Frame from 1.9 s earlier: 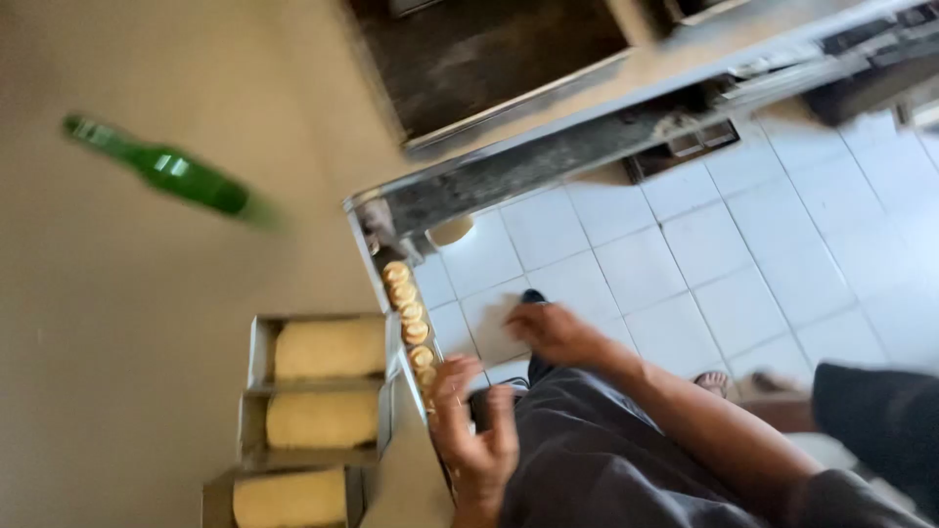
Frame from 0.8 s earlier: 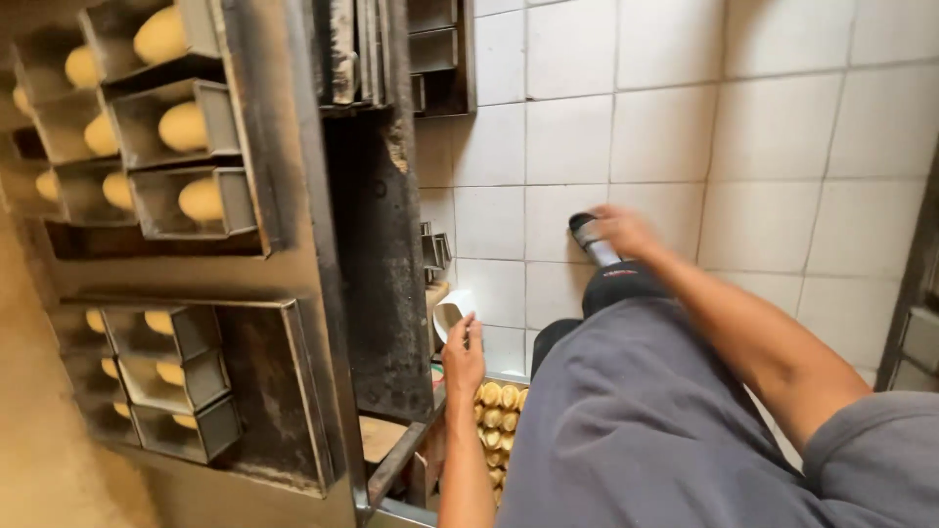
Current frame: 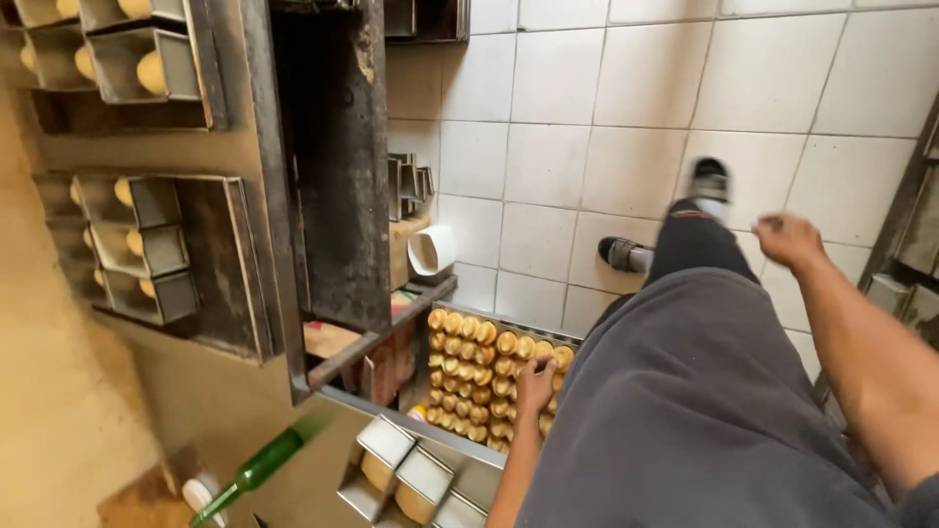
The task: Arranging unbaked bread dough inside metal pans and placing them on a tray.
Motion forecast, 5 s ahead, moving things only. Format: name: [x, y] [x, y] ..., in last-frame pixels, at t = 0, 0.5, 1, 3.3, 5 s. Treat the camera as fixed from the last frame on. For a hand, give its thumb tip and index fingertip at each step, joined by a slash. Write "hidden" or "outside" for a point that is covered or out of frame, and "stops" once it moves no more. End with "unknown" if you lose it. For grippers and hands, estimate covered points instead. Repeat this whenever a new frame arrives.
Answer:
left hand: [556, 361]/[553, 360] [656, 311]/[644, 308] [657, 344]/[646, 341] unknown
right hand: [752, 225]/[760, 220] [811, 189]/[811, 181] [904, 248]/[907, 240] outside outside

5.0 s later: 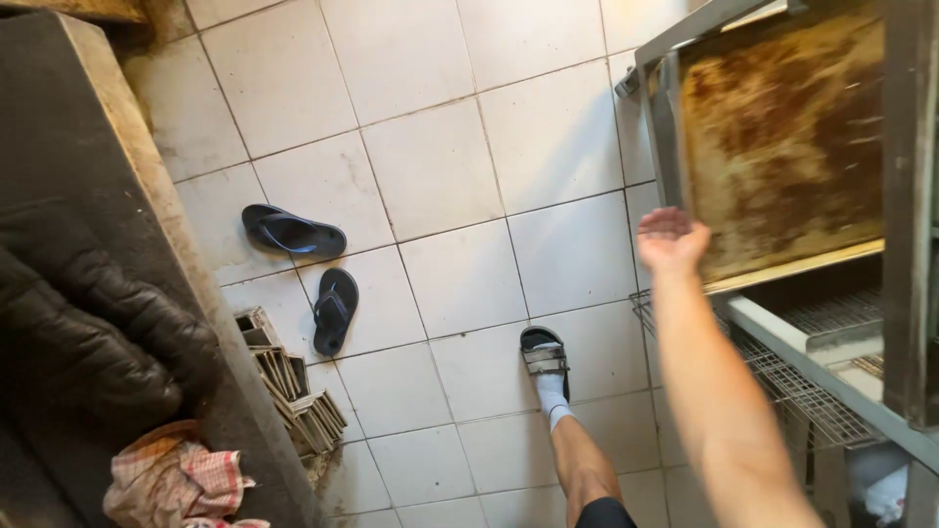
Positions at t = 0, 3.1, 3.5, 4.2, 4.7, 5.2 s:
stained metal baking tray: [792, 144] outside outside outside stops
right hand: [689, 222]/[675, 216] outside outside outside outside outside

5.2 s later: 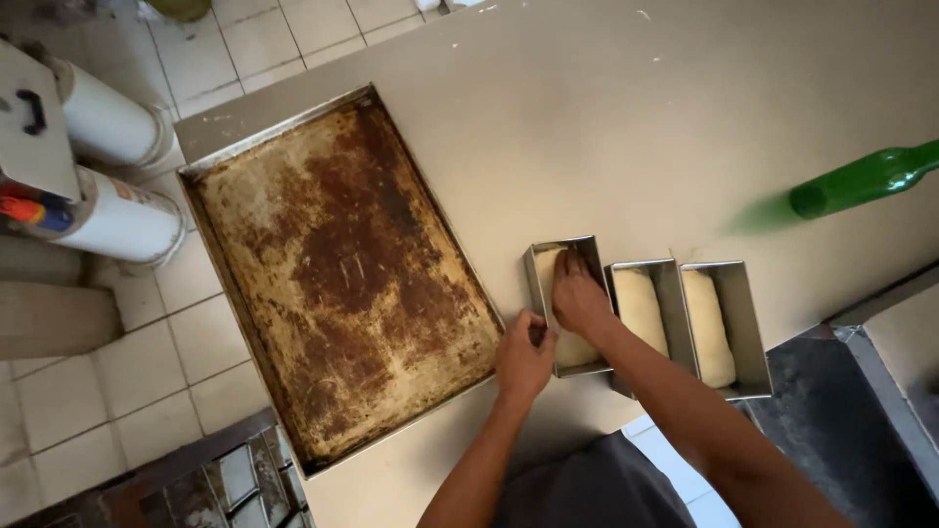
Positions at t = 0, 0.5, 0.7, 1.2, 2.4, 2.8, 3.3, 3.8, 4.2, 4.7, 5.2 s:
left hand: [552, 330]/[539, 327] [555, 332]/[543, 333] [555, 333]/[544, 332] [560, 334]/[547, 336] [658, 401]/[645, 351] [658, 406]/[643, 346] [662, 408]/[647, 347] [679, 389]/[658, 342] [647, 352]/[630, 325] [719, 384]/[705, 326] [716, 385]/[702, 326]
right hand: [563, 295]/[565, 254] [554, 284]/[545, 264] [562, 286]/[556, 257] [563, 279]/[567, 263] [635, 308]/[630, 269] [633, 293]/[631, 267] [620, 296]/[613, 283] [691, 298]/[679, 272] [697, 299]/[688, 275] [679, 319]/[677, 321] [674, 324]/[671, 323]

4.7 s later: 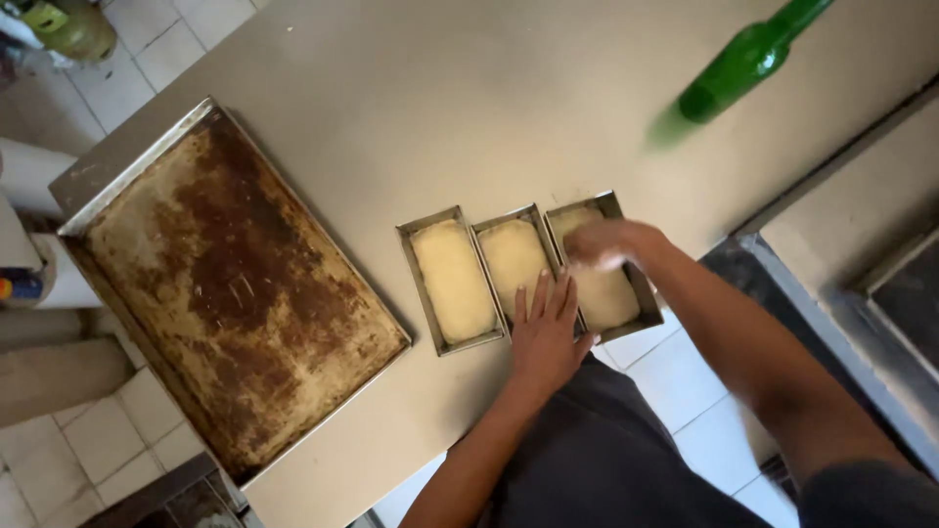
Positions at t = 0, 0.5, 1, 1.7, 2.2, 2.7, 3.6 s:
left hand: [594, 335]/[570, 278] [594, 335]/[572, 278] [556, 329]/[535, 283] [497, 319]/[486, 298] [497, 319]/[491, 305] [502, 324]/[495, 313] [524, 318]/[497, 327]
right hand: [577, 267]/[580, 268] [583, 271]/[584, 269] [563, 237]/[565, 236] [536, 339]/[543, 335] [522, 259]/[520, 253] [459, 254]/[465, 247] [557, 276]/[585, 242]

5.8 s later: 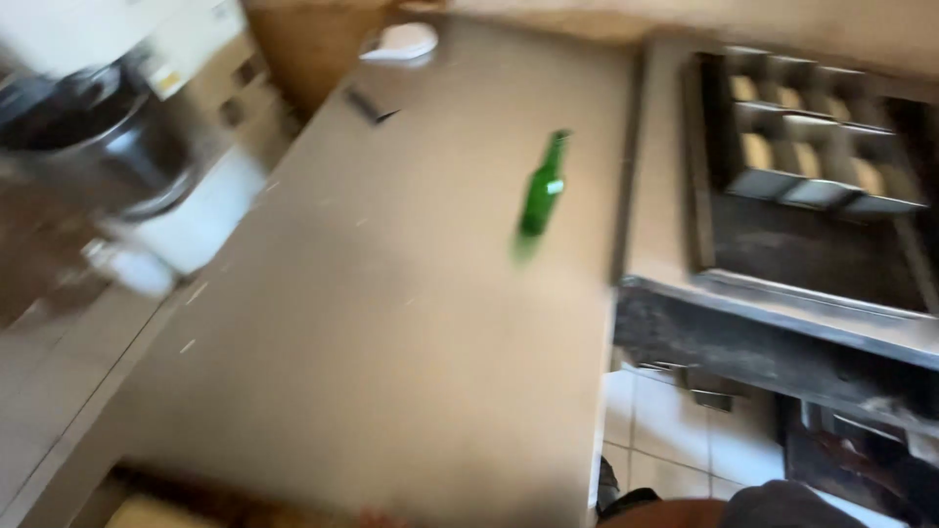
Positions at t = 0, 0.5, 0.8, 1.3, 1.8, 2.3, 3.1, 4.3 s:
three metal loaf pans with dough: [816, 164] [816, 164] [816, 164] [797, 167] [810, 204] [584, 339] [534, 375] [534, 375]
left hand: [417, 491]/[407, 479] [705, 338]/[676, 306] [780, 175]/[750, 163] [746, 152]/[733, 152] [761, 223]/[748, 227] [581, 448]/[580, 465] [508, 474]/[507, 482] [509, 481]/[507, 488]

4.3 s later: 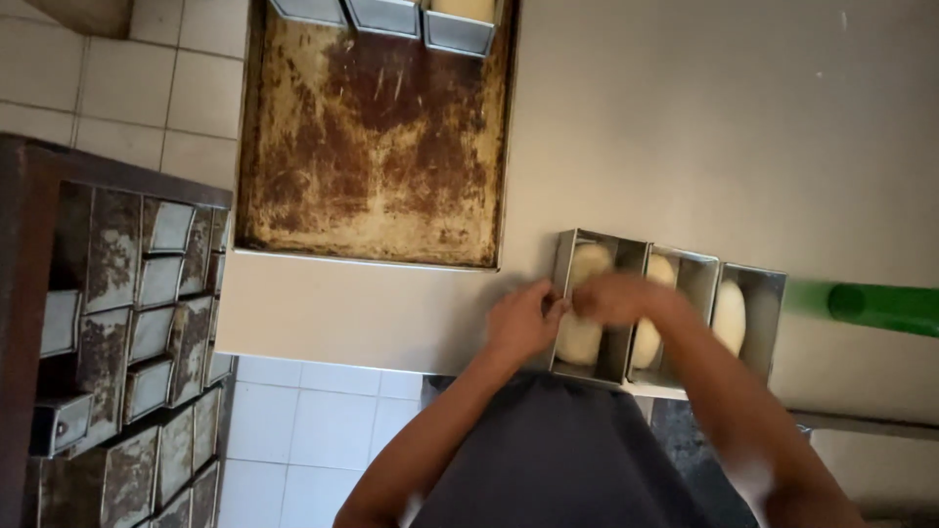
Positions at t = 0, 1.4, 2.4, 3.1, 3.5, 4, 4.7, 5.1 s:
right hand: [574, 313]/[581, 309] [582, 363]/[592, 362] [575, 286]/[580, 283] [596, 370]/[599, 366] [559, 345]/[561, 340] [579, 291]/[582, 285] [596, 370]/[595, 369] [571, 368]/[576, 366]

